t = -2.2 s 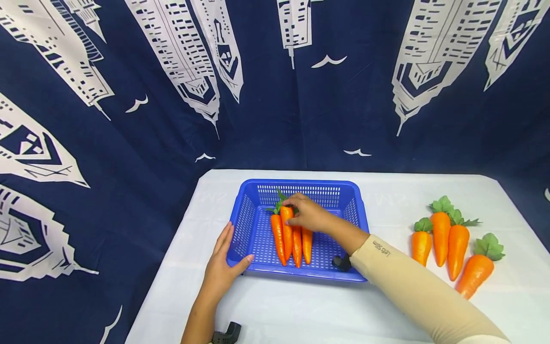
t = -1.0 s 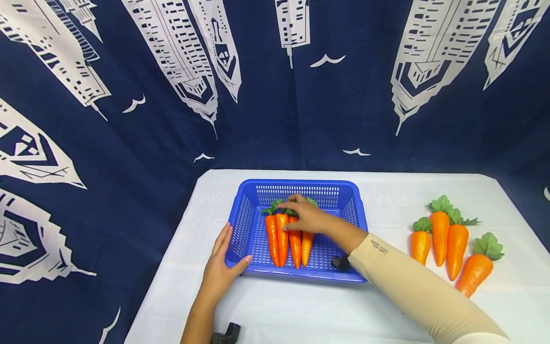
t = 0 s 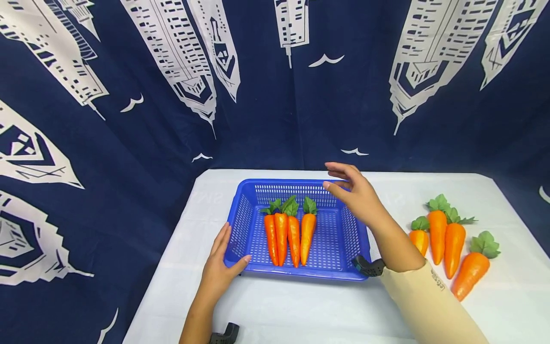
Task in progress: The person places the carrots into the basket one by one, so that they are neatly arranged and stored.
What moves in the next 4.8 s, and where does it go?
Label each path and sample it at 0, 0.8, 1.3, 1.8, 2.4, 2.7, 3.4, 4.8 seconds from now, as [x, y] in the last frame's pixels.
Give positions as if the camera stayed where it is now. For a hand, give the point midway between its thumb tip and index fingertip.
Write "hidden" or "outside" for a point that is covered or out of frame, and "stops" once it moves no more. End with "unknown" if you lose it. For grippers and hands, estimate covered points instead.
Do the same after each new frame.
orange toy carrot with green leaves: [418, 245] [418, 245] [418, 245] [418, 245] [412, 250] [412, 252] [411, 250] [371, 215]
right hand: [331, 175] [396, 193] [409, 213] [420, 225] [419, 233] [415, 235] [419, 235] [379, 197]

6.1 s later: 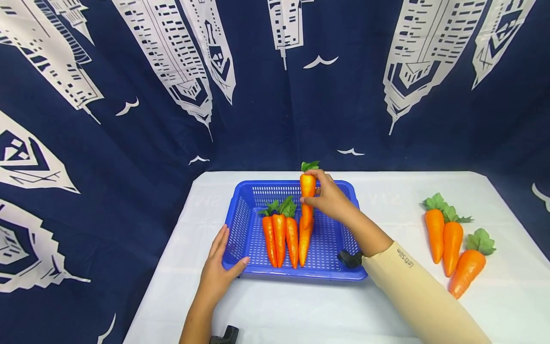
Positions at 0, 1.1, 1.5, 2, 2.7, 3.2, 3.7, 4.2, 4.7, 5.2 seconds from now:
orange toy carrot with green leaves: [308, 198] [299, 220] [306, 237] stops
right hand: [309, 187] [300, 209] [303, 223] [302, 220] [306, 195] [345, 183] [395, 194] [441, 211] [482, 233] [485, 247]

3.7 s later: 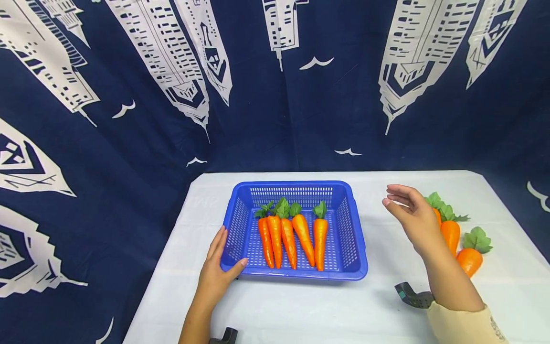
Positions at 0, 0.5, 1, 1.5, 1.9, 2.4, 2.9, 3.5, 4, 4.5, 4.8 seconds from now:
orange toy carrot with green leaves: [468, 264] [468, 264] [468, 264] [465, 274] [470, 279] [468, 267] [467, 254] [434, 229] [394, 210] [355, 199] [336, 193]
right hand: [392, 193] [438, 210] [477, 231] [481, 245] [477, 254] unknown

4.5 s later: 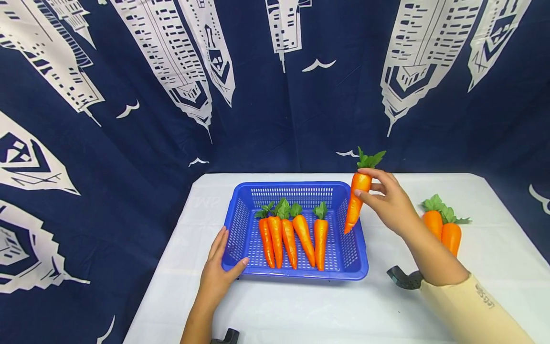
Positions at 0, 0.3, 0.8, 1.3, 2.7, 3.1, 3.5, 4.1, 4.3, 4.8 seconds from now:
orange toy carrot with green leaves: [357, 200] [338, 194] [312, 197] [299, 216] [295, 239] stops
right hand: [364, 180] [343, 177] [317, 182] [300, 204] [298, 218] [299, 202] [315, 186] [368, 183] [384, 190] [424, 202]

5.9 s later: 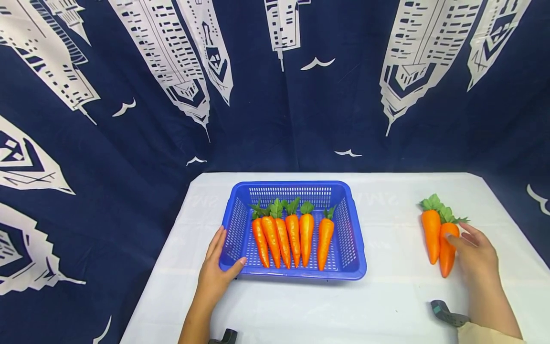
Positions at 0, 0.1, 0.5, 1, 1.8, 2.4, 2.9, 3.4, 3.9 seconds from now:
orange toy carrot with green leaves: [448, 248] [447, 248] [447, 248] [448, 248] [440, 229] [411, 214] [382, 210] [357, 205] [332, 199]
right hand: [462, 225] [461, 226] [459, 230] [461, 231] [455, 208] [423, 195] [393, 190] [366, 182] [340, 179]

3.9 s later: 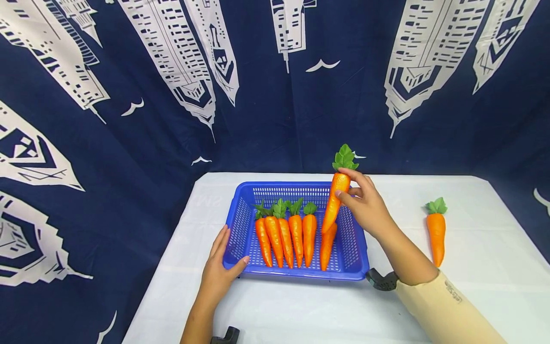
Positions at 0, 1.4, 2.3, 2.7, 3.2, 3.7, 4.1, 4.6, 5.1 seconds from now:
orange toy carrot with green leaves: [335, 200] [302, 219] [303, 240] stops
right hand: [344, 180] [306, 202] [307, 225] [306, 220] [305, 207] [310, 189] [323, 177] [365, 173] [407, 180]

